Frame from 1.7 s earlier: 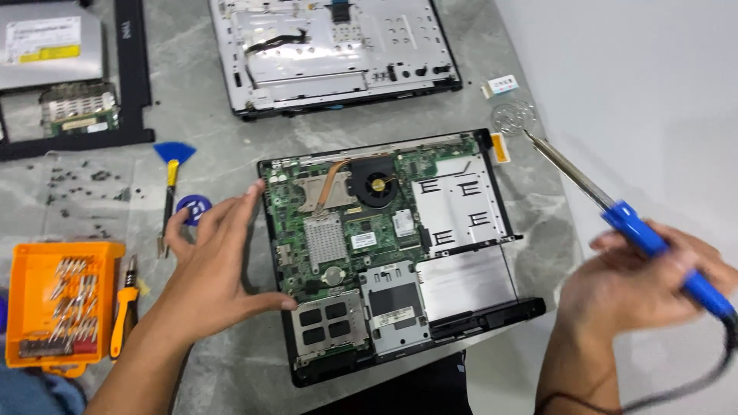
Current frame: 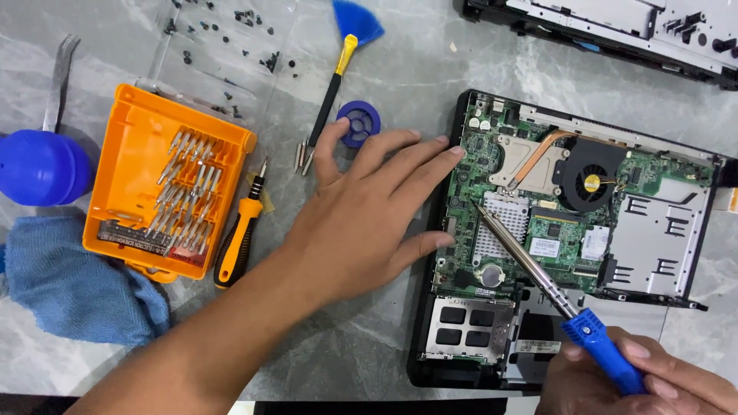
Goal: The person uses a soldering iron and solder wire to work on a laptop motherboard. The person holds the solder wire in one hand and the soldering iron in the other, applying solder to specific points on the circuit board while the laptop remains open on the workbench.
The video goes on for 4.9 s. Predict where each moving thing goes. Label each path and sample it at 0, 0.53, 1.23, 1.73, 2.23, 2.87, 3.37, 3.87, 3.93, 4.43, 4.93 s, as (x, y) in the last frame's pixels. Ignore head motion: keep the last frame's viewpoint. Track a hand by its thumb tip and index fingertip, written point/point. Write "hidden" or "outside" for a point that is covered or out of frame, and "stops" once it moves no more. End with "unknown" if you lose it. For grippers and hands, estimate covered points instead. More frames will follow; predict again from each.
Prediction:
blue-handled soldering iron: (585, 329) (583, 325) (590, 337) (674, 336) outside outside outside outside outside outside outside
small blue solder wire spool: (357, 123) (357, 123) (357, 123) (357, 123) (371, 125) (423, 159) (470, 262) (499, 292) (502, 287) (485, 249) (470, 253)
left hand: (450, 242)/(456, 153) (451, 241)/(456, 153) (454, 242)/(458, 151) (453, 244)/(459, 155) (389, 162)/(398, 103) (455, 212)/(461, 109) (526, 324)/(532, 261) (535, 348)/(585, 280) (538, 333)/(593, 282) (515, 280)/(540, 249) (497, 286)/(522, 254)
right hand: (619, 357)/(651, 354) (641, 373)/(657, 377) (642, 365)/(643, 382) outside/(720, 361) outside outside outside outside outside outside outside

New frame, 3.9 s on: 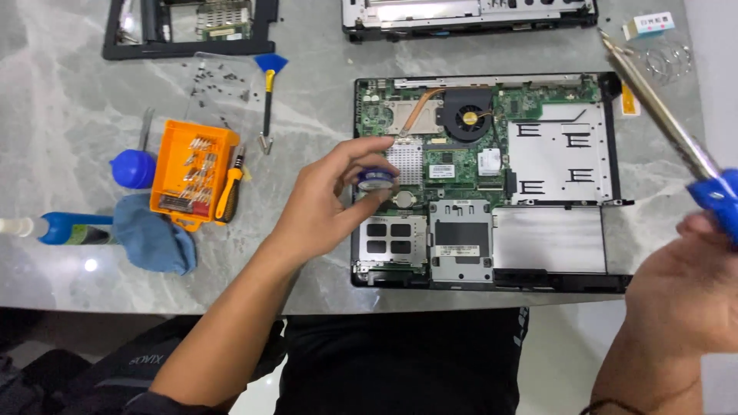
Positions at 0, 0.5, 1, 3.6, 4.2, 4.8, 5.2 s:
blue-handled soldering iron: (713, 191) outside (684, 92) hidden hidden (618, 177) (620, 161)
small blue solder wire spool: (375, 180) (390, 175) (377, 180) (422, 177) hidden hidden hidden
left hand: (388, 195)/(390, 141) (402, 185)/(404, 154) (385, 189)/(392, 160) (431, 154)/(445, 142) (457, 144)/(463, 143) (455, 153)/(473, 149) (446, 157)/(473, 158)
right hand: (736, 242)/(712, 239) outside outside unknown

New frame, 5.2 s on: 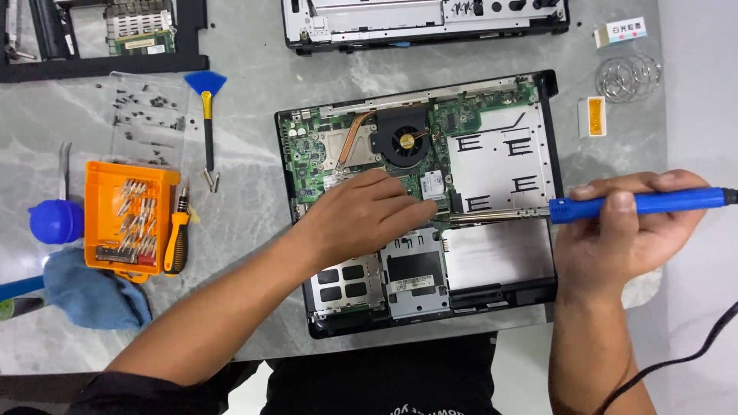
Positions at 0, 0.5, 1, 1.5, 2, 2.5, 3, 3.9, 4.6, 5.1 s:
left hand: (403, 197)/(429, 206) (406, 195)/(433, 202) (412, 194)/(435, 204) (415, 195)/(436, 202) (419, 194)/(433, 204) (422, 194)/(428, 206) (421, 194)/(415, 213) (417, 192)/(419, 211) (414, 193)/(429, 202) (419, 194)/(428, 204)

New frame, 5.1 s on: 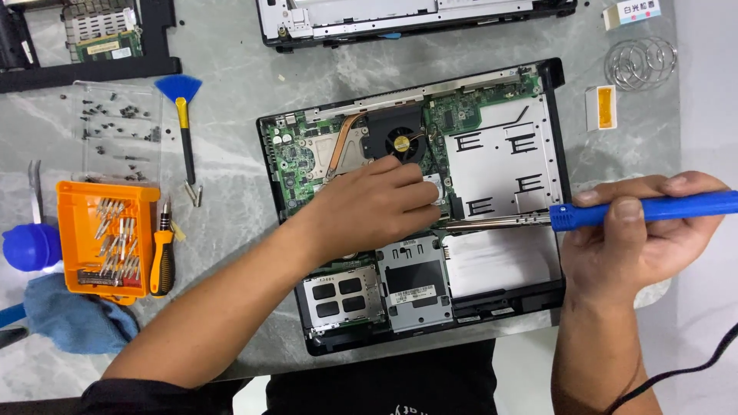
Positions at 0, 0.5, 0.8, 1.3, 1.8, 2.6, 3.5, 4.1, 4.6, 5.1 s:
blue-handled soldering iron: (570, 217) (567, 216) (566, 215) (567, 216) (566, 216) (565, 224) (564, 216) (562, 221) (561, 225) (560, 228)
right hand: (626, 196)/(671, 192) (622, 195)/(668, 189) (623, 195)/(667, 190) (623, 195)/(667, 190) (623, 193)/(666, 190) (623, 207)/(667, 207) (616, 208)/(654, 190) (616, 219)/(653, 195) (608, 217)/(648, 205) (609, 217)/(645, 211)

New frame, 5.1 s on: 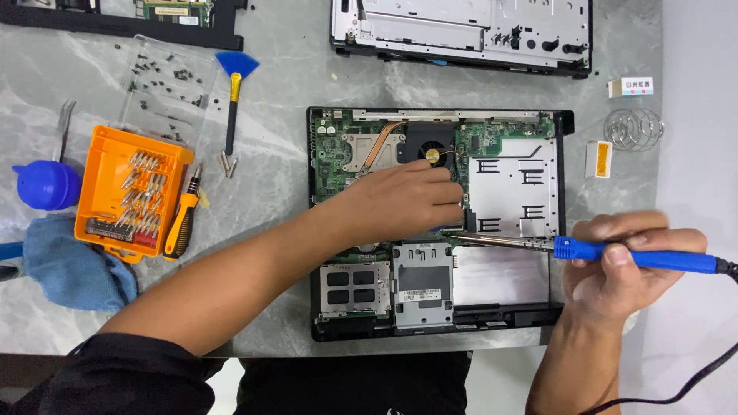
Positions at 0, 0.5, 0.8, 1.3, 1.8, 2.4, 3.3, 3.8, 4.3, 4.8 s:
blue-handled soldering iron: (570, 249) (571, 246) (570, 250) (570, 251) (572, 248) (574, 249) (571, 247) (575, 242) (554, 281) (567, 273)
left hand: (427, 204)/(444, 214) (430, 205)/(446, 213) (429, 202)/(444, 211) (426, 204)/(445, 212) (433, 205)/(440, 216) (434, 203)/(439, 217) (433, 202)/(438, 216) (444, 210)/(453, 217) (440, 208)/(449, 217) (433, 209)/(448, 218)
right hand: (615, 243)/(642, 243) (651, 255)/(636, 238) (635, 242)/(635, 247) (634, 249)/(638, 247) (642, 230)/(641, 242) (647, 236)/(644, 244) (642, 231)/(643, 243) (624, 233)/(606, 237) (599, 294)/(621, 285) (626, 269)/(639, 288)

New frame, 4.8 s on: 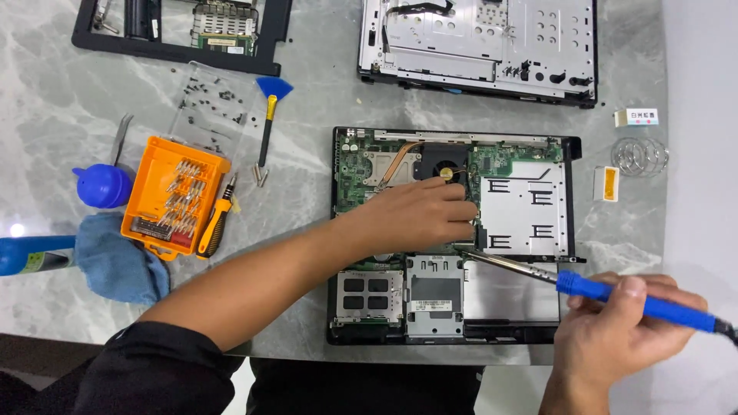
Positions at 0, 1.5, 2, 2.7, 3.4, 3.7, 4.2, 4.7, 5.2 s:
blue-handled soldering iron: (575, 285) (573, 301) (573, 297) (576, 287) (577, 283) (576, 281) (585, 281) (579, 279) (578, 278)
right hand: (631, 281)/(645, 301) (634, 304)/(635, 315) (635, 299)/(637, 310) (635, 285)/(634, 293) (637, 279)/(633, 289) (635, 274)/(634, 288) (642, 276)/(637, 286) (635, 273)/(632, 283) (636, 271)/(631, 283)

